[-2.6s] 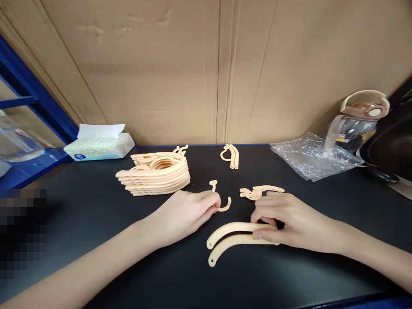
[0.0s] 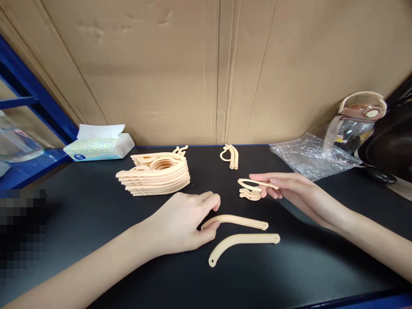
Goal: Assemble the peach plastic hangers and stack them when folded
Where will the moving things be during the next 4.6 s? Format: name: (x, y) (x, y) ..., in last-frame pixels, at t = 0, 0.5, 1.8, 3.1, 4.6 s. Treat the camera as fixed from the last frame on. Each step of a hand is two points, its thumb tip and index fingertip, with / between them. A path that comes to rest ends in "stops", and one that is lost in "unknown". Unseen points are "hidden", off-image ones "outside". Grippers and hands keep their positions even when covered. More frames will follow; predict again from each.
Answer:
peach hanger hook: (252, 182) (259, 170) (261, 189) (255, 203) (250, 211)
curved peach hanger arm: (235, 220) (236, 212) (226, 212) (226, 222) (220, 208)
left hand: (212, 221)/(209, 220) (216, 201)/(211, 205) (226, 217)/(222, 223) (228, 227)/(234, 225) (227, 214)/(221, 216)
right hand: (266, 178)/(250, 177) (262, 185)/(250, 161) (256, 205)/(252, 198) (253, 219)/(249, 220) (248, 226)/(244, 232)

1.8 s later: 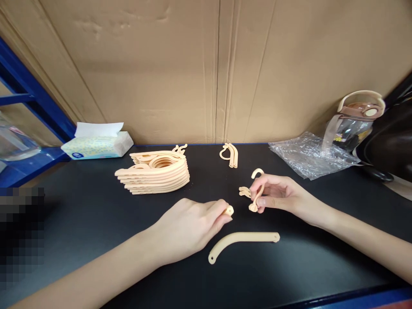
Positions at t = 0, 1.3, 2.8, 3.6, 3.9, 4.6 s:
peach hanger hook: (261, 187) (254, 200) (250, 208) (252, 187) stops
curved peach hanger arm: (225, 210) (225, 220) (220, 206) (219, 212) (220, 213) (219, 217)
left hand: (226, 215)/(222, 221) (227, 225)/(234, 223) (227, 212)/(221, 214) (225, 220)/(222, 222) (226, 220)/(222, 223) (225, 223)/(220, 228)
right hand: (256, 203)/(252, 196) (253, 217)/(249, 217) (248, 224)/(244, 230) (248, 203)/(245, 208) stops

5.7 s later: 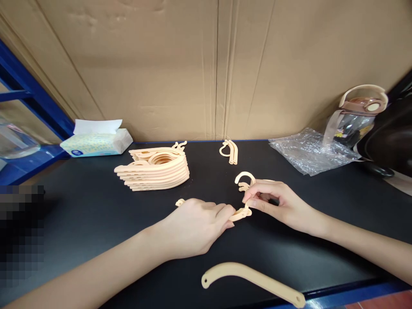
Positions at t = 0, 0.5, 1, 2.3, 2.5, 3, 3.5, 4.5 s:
peach hanger hook: (250, 185) (251, 183) (229, 180) (221, 185) (222, 184) (226, 186) (229, 191) (234, 186)
curved peach hanger arm: (221, 215) (218, 213) (206, 216) (193, 230) (192, 227) (192, 227) (193, 230) (201, 230)
curved peach hanger arm: (250, 275) (250, 275) (250, 275) (252, 220) (249, 215) (250, 216) (248, 217) (249, 225)
left hand: (230, 221)/(222, 223) (227, 218)/(226, 215) (229, 199)/(227, 209) (228, 203)/(228, 210) (225, 199)/(229, 207) (228, 199)/(234, 203) (229, 208)/(237, 205) (232, 208)/(239, 211)
right hand: (245, 201)/(245, 208) (247, 204)/(238, 201) (259, 301)/(243, 253) (254, 222)/(251, 217) (252, 216)/(256, 222) (250, 221)/(247, 218) (250, 219)/(253, 217) (251, 226)/(248, 220)

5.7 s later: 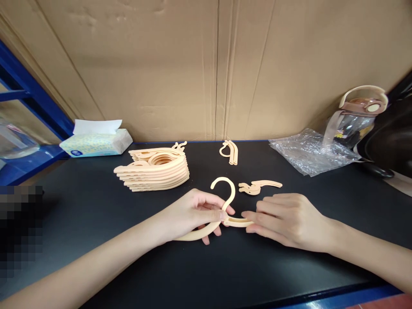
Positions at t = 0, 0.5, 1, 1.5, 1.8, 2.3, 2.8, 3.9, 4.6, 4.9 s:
peach hanger hook: (232, 191) (237, 191) (242, 193) (243, 194) (243, 195) (247, 194) (244, 192) (242, 207) (246, 213) (247, 215)
curved peach hanger arm: (198, 234) (202, 232) (205, 231) (206, 231) (206, 231) (204, 222) (201, 218) (241, 236) (248, 227) (250, 229)
curved peach hanger arm: (249, 223) (251, 228) (250, 228) (251, 228) (251, 227) (255, 216) (256, 205) (247, 193) (245, 203) (245, 205)
left hand: (235, 216)/(237, 218) (234, 215)/(241, 214) (236, 213)/(238, 232) (237, 214)/(238, 233) (234, 213)/(229, 238) (233, 224)/(222, 231) (229, 222)/(214, 228) (230, 242)/(224, 237) (228, 227)/(232, 224) (228, 228)/(235, 225)
right hand: (252, 227)/(247, 218) (253, 231)/(247, 225) (251, 233)/(251, 231) (251, 232)/(252, 231) (252, 231)/(256, 234) (256, 220)/(260, 217) (260, 216)/(250, 206) (259, 203)/(254, 210) (258, 201)/(250, 208) (257, 206)/(250, 211)

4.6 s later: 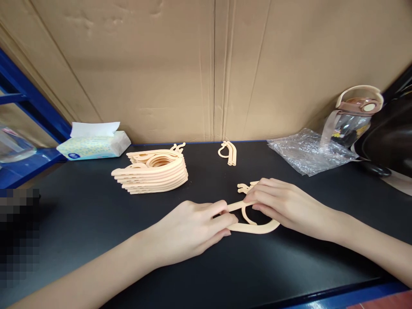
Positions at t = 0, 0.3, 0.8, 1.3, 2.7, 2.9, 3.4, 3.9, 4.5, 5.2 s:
peach hanger hook: (245, 215) (246, 217) (247, 217) (246, 212) (246, 212) (246, 202) (253, 177) (254, 173) (247, 167) (244, 191)
curved peach hanger arm: (247, 228) (249, 230) (252, 232) (251, 227) (250, 225) (251, 219) (250, 214) (251, 222) (251, 236) (251, 212)
curved peach hanger arm: (244, 204) (244, 206) (251, 205) (250, 201) (244, 201) (244, 190) (258, 170) (262, 165) (260, 165) (244, 179)
small peach hanger end clip: (248, 187) (248, 187) (255, 186) (255, 187) (227, 203) (226, 213) (224, 207) (217, 205) (217, 203) (218, 209)
left hand: (227, 229)/(231, 226) (227, 230)/(234, 226) (223, 230)/(234, 225) (229, 232)/(238, 222) (218, 209)/(232, 194) (229, 218)/(224, 215) (221, 209)/(217, 219) (217, 208)/(209, 219) (222, 203)/(208, 216) (223, 211)/(217, 219)
right hand: (257, 202)/(249, 209) (255, 207)/(248, 212) (258, 190)/(251, 188) (259, 188)/(259, 192) (261, 228)/(268, 228) (265, 222)/(270, 225) (264, 217)/(270, 221) (261, 226)/(269, 225) (261, 232)/(252, 230) (260, 213)/(256, 210)

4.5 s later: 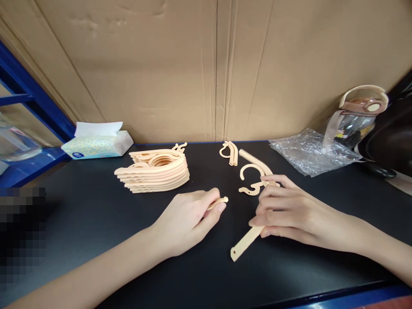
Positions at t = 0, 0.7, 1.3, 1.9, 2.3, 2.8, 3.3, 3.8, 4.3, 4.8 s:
peach hanger hook: (248, 167) (245, 191) (246, 192) (247, 195) (247, 197) (243, 196) (246, 193) (246, 194) stops
curved peach hanger arm: (251, 236) (251, 212) (251, 210) (251, 213) (251, 216) (249, 218) (250, 215) (250, 216) stops
curved peach hanger arm: (261, 165) (245, 179) (245, 181) (244, 184) (244, 187) (242, 186) (244, 180) (244, 182) stops
small peach hanger end clip: (218, 203) (219, 208) (219, 212) (219, 216) (220, 219) (222, 221) (218, 216) (218, 217) (219, 218) (219, 220)
left hand: (223, 202)/(208, 215) (223, 211)/(218, 219) (229, 223)/(215, 221) (229, 223)/(215, 227) (227, 226)/(212, 225) (223, 224)/(210, 223) (223, 226)/(211, 227) (223, 227)/(210, 227) (223, 227)/(209, 229) (222, 230)/(209, 232)
right hand: (262, 232)/(252, 230) (261, 213)/(257, 210) (262, 215)/(258, 211) (263, 222)/(260, 217) (265, 224)/(260, 220) (260, 226)/(257, 221) (263, 223)/(259, 219) (264, 223)/(259, 219) (263, 224)/(258, 220) (261, 227)/(259, 223)

